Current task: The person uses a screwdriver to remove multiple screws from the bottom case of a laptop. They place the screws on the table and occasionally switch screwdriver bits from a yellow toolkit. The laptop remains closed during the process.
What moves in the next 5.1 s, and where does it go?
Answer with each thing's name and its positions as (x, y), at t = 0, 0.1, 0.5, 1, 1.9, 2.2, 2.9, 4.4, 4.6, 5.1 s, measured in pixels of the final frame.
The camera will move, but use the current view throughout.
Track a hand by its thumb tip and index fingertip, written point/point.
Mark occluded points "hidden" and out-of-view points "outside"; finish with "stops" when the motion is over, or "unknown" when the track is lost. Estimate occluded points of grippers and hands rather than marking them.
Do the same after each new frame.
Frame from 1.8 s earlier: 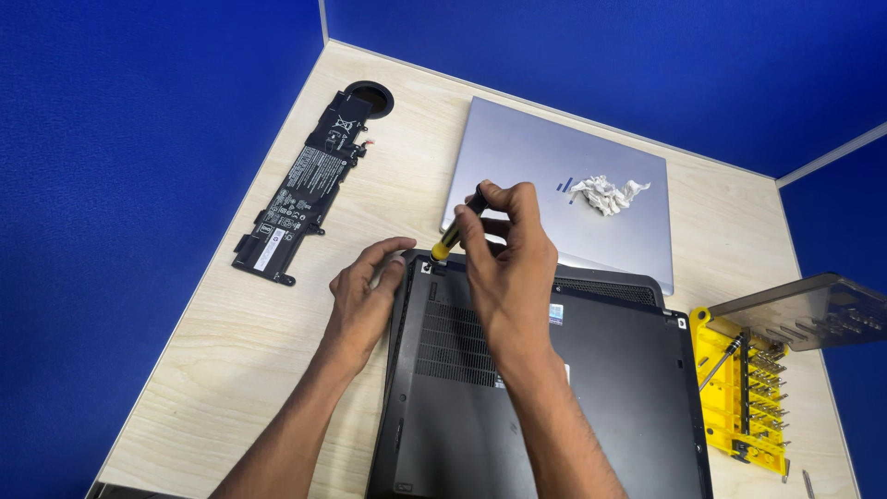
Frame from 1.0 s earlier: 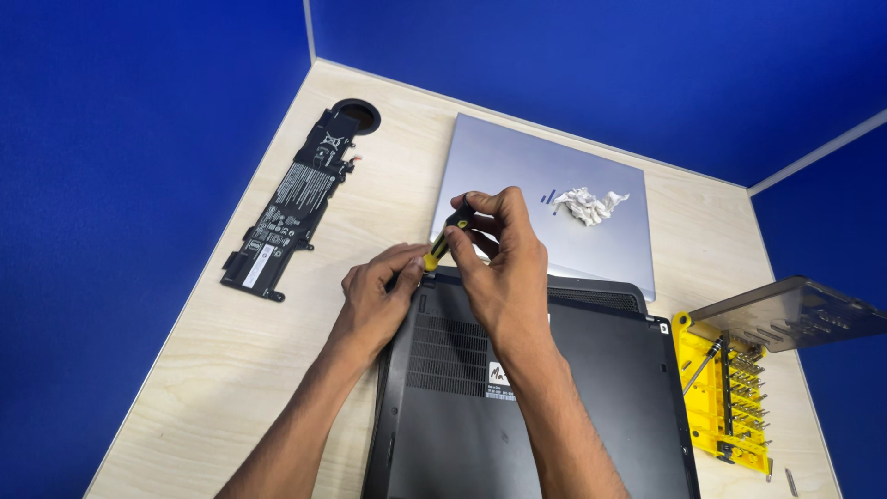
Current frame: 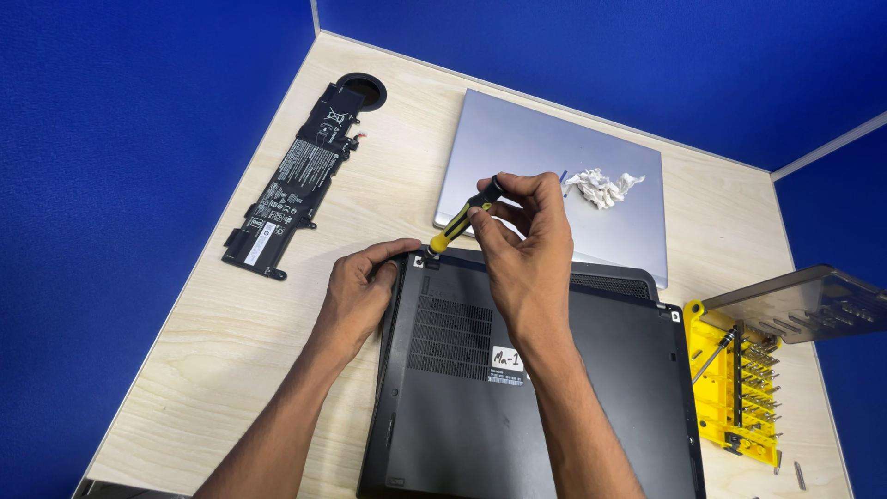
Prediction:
left hand: (395, 266)/(419, 252) (395, 266)/(419, 252) (394, 267)/(418, 254) (397, 266)/(421, 253) (438, 268)/(429, 258) (442, 259)/(438, 241) (452, 251)/(438, 237) (442, 258)/(437, 227) (440, 263)/(437, 254) (443, 262)/(435, 259)
right hand: (475, 210)/(496, 190) (475, 210)/(495, 191) (474, 214)/(492, 193) (463, 216)/(478, 194) (445, 214)/(476, 198) (437, 224)/(473, 201) (454, 218)/(487, 203) (452, 215)/(479, 189) (439, 221)/(481, 196) (440, 221)/(474, 198)

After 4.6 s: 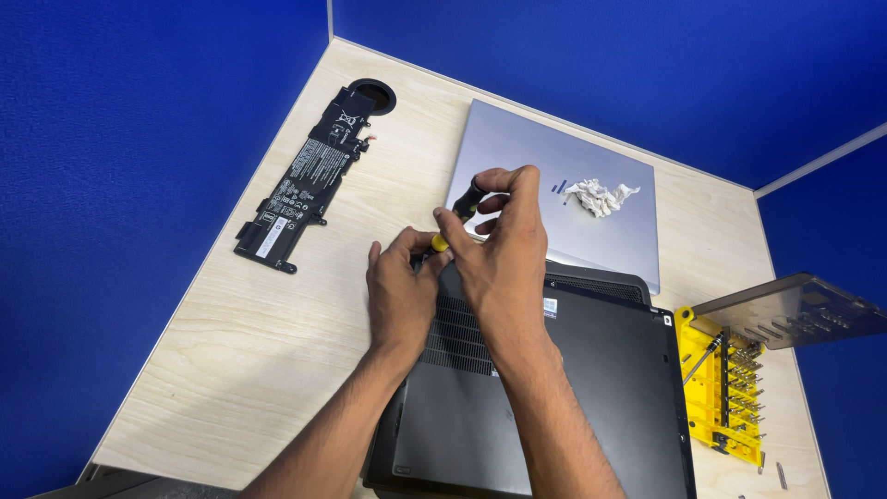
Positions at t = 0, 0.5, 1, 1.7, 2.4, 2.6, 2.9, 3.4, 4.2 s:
yellow and black screwdriver: (459, 215) (456, 217) (461, 218) (460, 217) (471, 220) (473, 221) (485, 221) (639, 282) outside
tiny black screw: hidden hidden hidden hidden hidden hidden (433, 252) (556, 286) outside
left hand: (442, 260)/(439, 252) (445, 259)/(438, 257) (450, 255)/(439, 246) (445, 260)/(446, 241) (440, 263)/(438, 240) (440, 265)/(437, 243) (440, 264)/(436, 238) (533, 304)/(528, 252) (726, 473)/(741, 457)
right hand: (446, 217)/(488, 193) (447, 217)/(480, 195) (458, 211)/(492, 191) (451, 217)/(475, 171) (469, 229)/(492, 159) (468, 231)/(497, 160) (484, 228)/(518, 157) (635, 293)/(710, 236) outside

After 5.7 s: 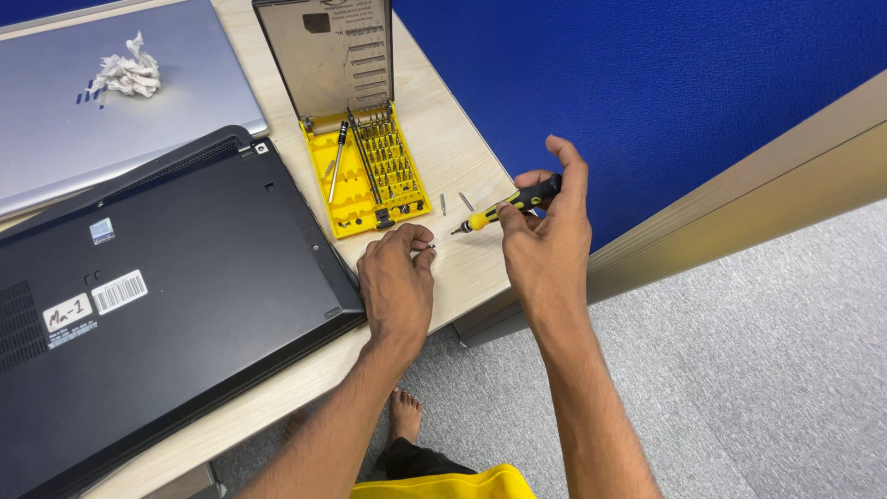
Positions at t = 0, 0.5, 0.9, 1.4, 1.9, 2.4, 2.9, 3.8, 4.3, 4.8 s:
yellow and black screwdriver: (513, 205) (515, 206) (509, 206) (445, 199) (265, 230) outside outside outside outside outside
left hand: (430, 255)/(424, 244) (429, 254)/(423, 241) (429, 253)/(419, 232) (389, 235)/(395, 230) (234, 295)/(246, 282) outside outside outside outside outside
right hand: (509, 208)/(552, 142) (511, 211)/(555, 148) (504, 210)/(546, 151) (435, 203)/(468, 147) (256, 236)/(283, 166) outside outside outside outside outside

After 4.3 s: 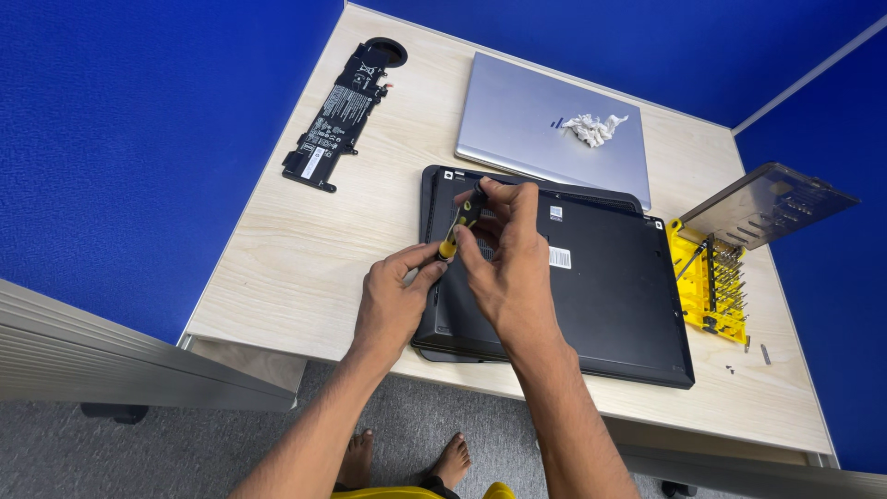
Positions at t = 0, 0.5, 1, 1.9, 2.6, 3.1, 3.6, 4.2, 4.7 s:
left hand: (441, 267)/(446, 253) (431, 267)/(443, 251) (431, 268)/(443, 248) (445, 271)/(443, 249) (417, 258)/(428, 238) (443, 264)/(452, 246) (446, 264)/(446, 252) (452, 266)/(451, 248) (459, 270)/(448, 261)
right hand: (459, 226)/(485, 192) (468, 211)/(504, 185) (468, 222)/(493, 186) (457, 219)/(483, 188) (456, 221)/(483, 184) (466, 226)/(487, 187) (458, 217)/(493, 186) (468, 223)/(496, 181) (473, 228)/(505, 191)

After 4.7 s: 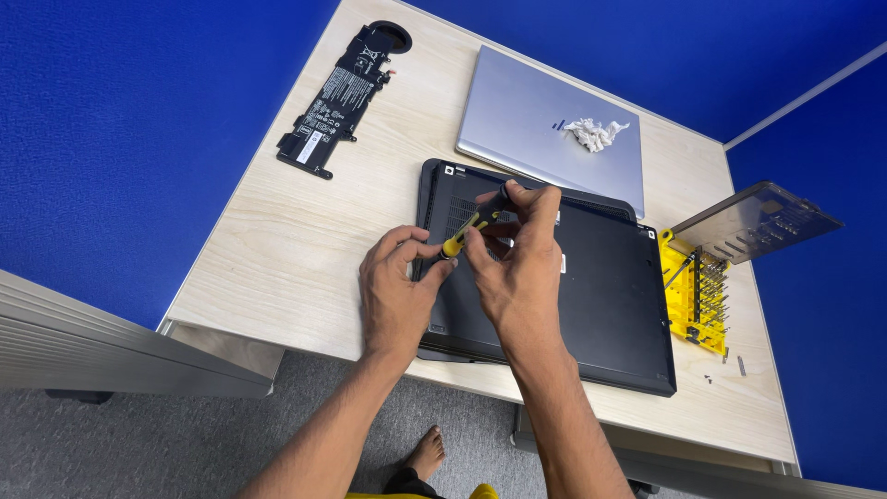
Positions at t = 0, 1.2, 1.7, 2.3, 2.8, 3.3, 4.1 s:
right hand: (473, 229)/(508, 194) (469, 227)/(502, 195) (468, 215)/(510, 200) (460, 215)/(499, 190) (461, 220)/(491, 179) (468, 216)/(504, 184) (469, 218)/(500, 188)

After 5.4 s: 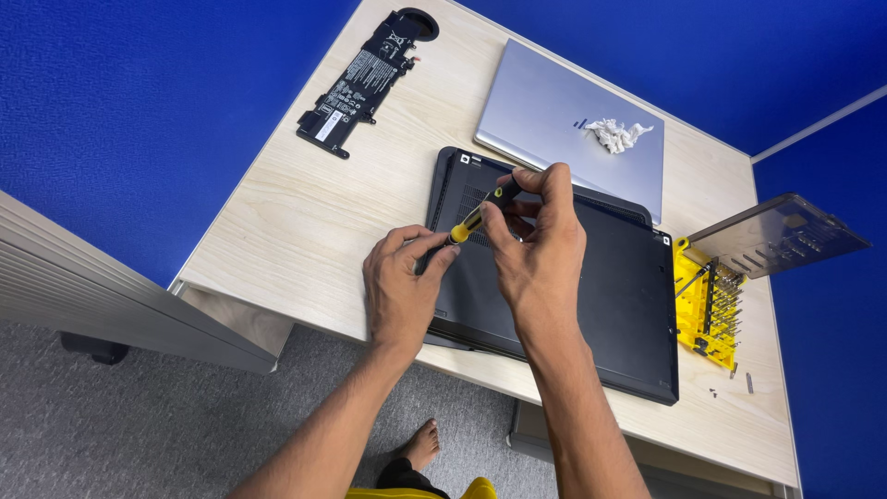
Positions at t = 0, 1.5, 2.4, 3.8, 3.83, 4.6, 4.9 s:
left hand: (455, 256)/(445, 244) (426, 248)/(437, 245) (409, 253)/(433, 235) (413, 241)/(433, 234) (413, 241)/(433, 234) (405, 251)/(438, 220) (457, 244)/(461, 223)
right hand: (487, 202)/(514, 191) (496, 197)/(531, 182) (475, 201)/(505, 177) (509, 206)/(539, 179) (508, 205)/(537, 178) (484, 200)/(506, 191) (482, 202)/(503, 192)

